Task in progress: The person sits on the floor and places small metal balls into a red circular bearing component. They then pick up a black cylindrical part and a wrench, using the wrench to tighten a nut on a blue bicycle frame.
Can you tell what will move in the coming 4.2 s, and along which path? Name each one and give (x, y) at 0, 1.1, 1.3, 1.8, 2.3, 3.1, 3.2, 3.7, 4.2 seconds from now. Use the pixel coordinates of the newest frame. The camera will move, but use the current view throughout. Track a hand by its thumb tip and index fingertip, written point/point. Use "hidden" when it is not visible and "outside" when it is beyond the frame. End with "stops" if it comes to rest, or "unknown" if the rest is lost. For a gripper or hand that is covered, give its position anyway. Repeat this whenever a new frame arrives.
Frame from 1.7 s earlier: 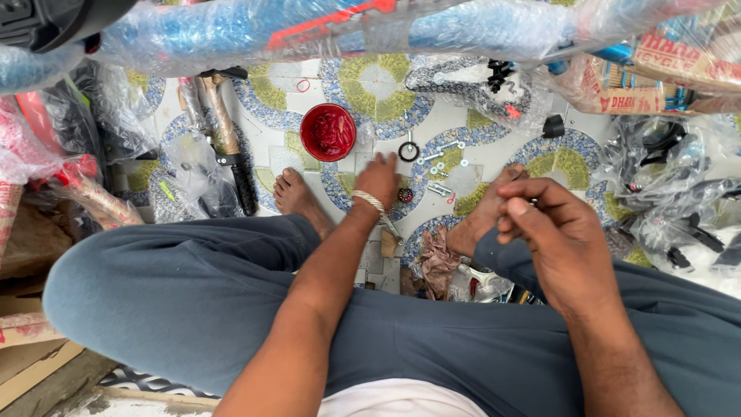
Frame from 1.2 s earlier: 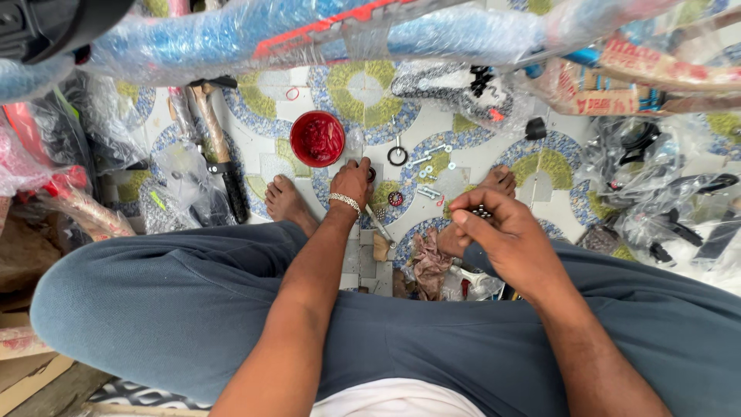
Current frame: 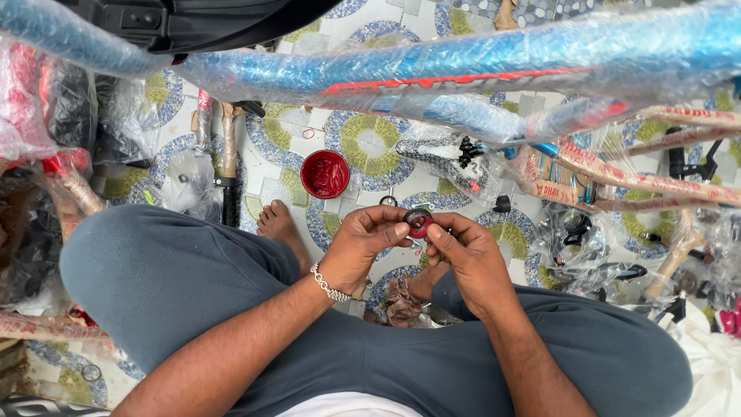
red greased bearing cup: (418, 222) (403, 224) (404, 228) (408, 234) (407, 233) (407, 230) stops
bunch of small steel balls: hidden (439, 237) (438, 228) hidden hidden (408, 229) (407, 228) (406, 227) hidden
left hand: (402, 227)/(409, 218) (391, 216)/(404, 224) (393, 219)/(407, 227) (397, 221)/(411, 233) (397, 218)/(411, 234) stops
right hand: (432, 230)/(424, 223) (425, 248)/(419, 242) (421, 234)/(413, 226) (405, 227)/(400, 219) stops

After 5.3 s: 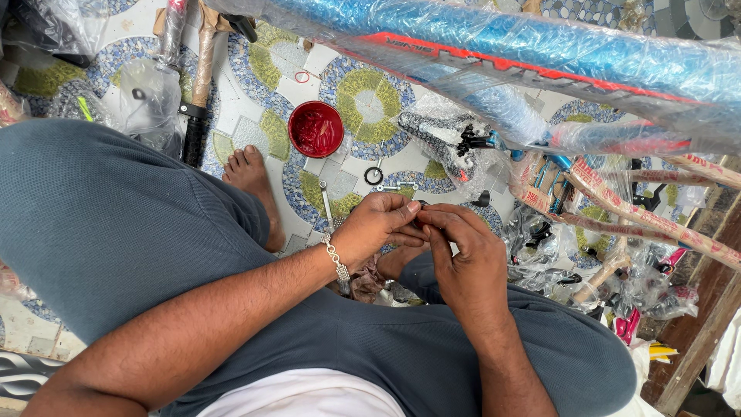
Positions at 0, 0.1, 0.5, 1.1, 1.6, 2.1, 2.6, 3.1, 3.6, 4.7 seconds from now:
right hand: (429, 226)/(423, 213) (428, 226)/(424, 213) (429, 227)/(427, 212) (431, 223)/(428, 210) (437, 224)/(433, 209) (452, 217)/(451, 197) (431, 216)/(429, 200) (431, 217)/(427, 202) (427, 224)/(431, 201) (439, 220)/(439, 203)

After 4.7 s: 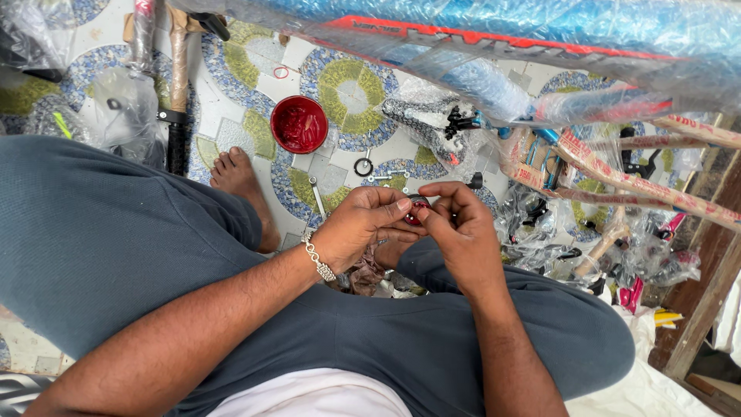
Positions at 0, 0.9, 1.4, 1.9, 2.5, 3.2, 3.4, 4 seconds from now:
red greased bearing cup: (416, 210) (406, 194) (406, 200) (408, 211) stops
bunch of small steel balls: (415, 212) (404, 197) (405, 203) (404, 215) (409, 215) stops
left hand: (405, 200)/(417, 209) (391, 186)/(400, 196) (392, 188)/(405, 200) (401, 194)/(410, 215) (405, 196)/(414, 215) (405, 195)/(414, 214) (402, 193)/(412, 211) (400, 192)/(410, 209)
right hand: (424, 211)/(422, 193) (427, 267)/(424, 259) (449, 242)/(444, 232) (418, 225)/(413, 210) (418, 228)/(414, 215) (429, 223)/(430, 207) (435, 222)/(433, 207) (428, 231)/(424, 210)

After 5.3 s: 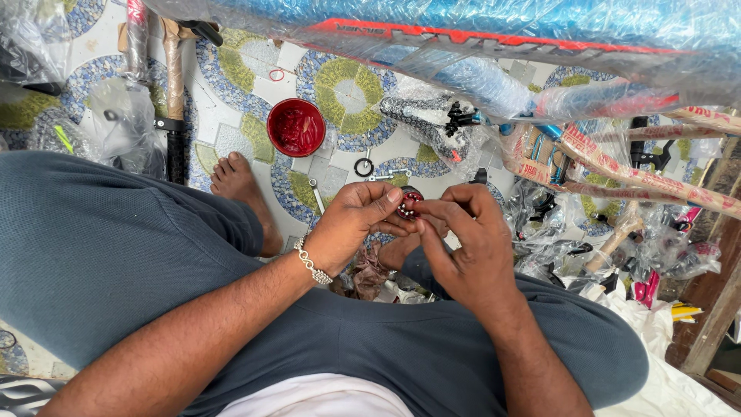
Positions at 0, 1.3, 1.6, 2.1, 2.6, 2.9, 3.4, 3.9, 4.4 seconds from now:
red greased bearing cup: (409, 205) (420, 202) (422, 211) (419, 214) (418, 211) stops
bunch of small steel balls: (406, 210) (420, 208) (421, 217) (419, 219) (418, 214) stops
left hand: (396, 191)/(410, 206) (402, 198)/(418, 200) (406, 206)/(419, 204) (407, 211)/(417, 211) (399, 203)/(416, 205) (397, 200)/(415, 203) stops
right hand: (424, 222)/(422, 202) (451, 217)/(444, 195) (432, 221)/(439, 202) (430, 228)/(436, 206) (439, 227)/(437, 205) (435, 227)/(437, 205) (429, 225)/(435, 201) stops

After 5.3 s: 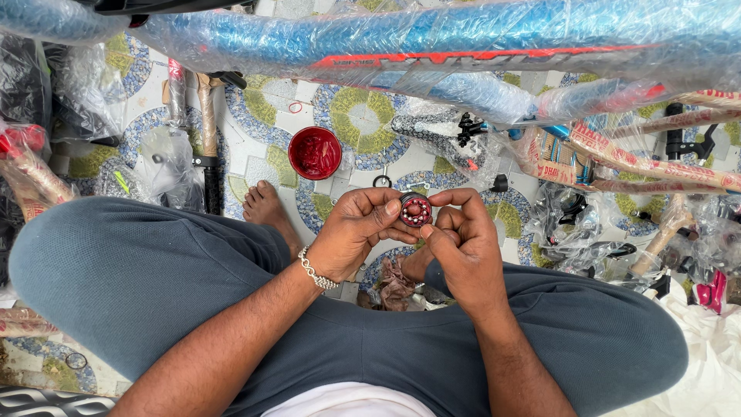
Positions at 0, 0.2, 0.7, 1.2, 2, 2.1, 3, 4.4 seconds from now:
red greased bearing cup: (415, 210) (414, 210) (416, 211) (416, 211) (417, 211) (416, 211) (417, 214) (427, 219)
bunch of small steel balls: (415, 213) (414, 213) (416, 214) (416, 214) (417, 215) (416, 215) (417, 217) (425, 224)
left hand: (395, 202)/(412, 206) (395, 203)/(411, 207) (396, 204)/(411, 209) (395, 204)/(411, 208) (396, 204)/(411, 209) (396, 204)/(411, 209) (395, 206)/(412, 210) (409, 219)/(419, 214)

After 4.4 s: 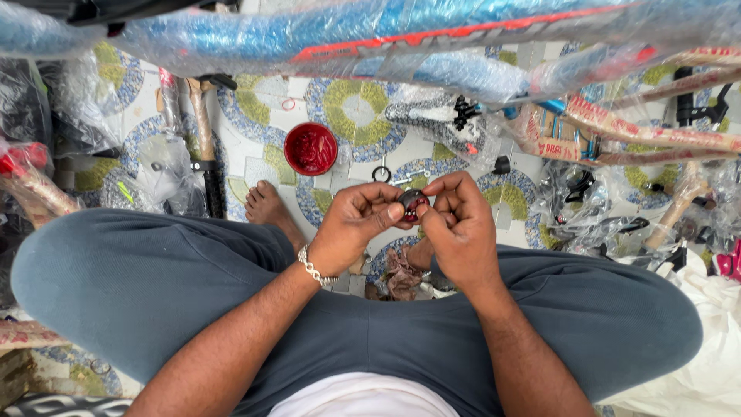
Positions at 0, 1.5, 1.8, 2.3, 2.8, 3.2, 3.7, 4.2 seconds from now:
red greased bearing cup: (412, 207) (364, 189) stops
bunch of small steel balls: (411, 212) (364, 189) stops
left hand: (399, 208)/(410, 202) (368, 185)/(363, 178) (366, 194)/(354, 186) (356, 217)/(346, 207) (353, 218)/(345, 208) (345, 218)/(341, 215) (353, 220)/(355, 216) (396, 215)/(377, 213)
right hand: (425, 208)/(429, 195) (417, 210)/(413, 205) (504, 181)/(510, 176) (500, 160)/(510, 162) (501, 162)/(504, 164) (512, 160)/(507, 160) (440, 187)/(436, 183) (456, 225)/(445, 219)

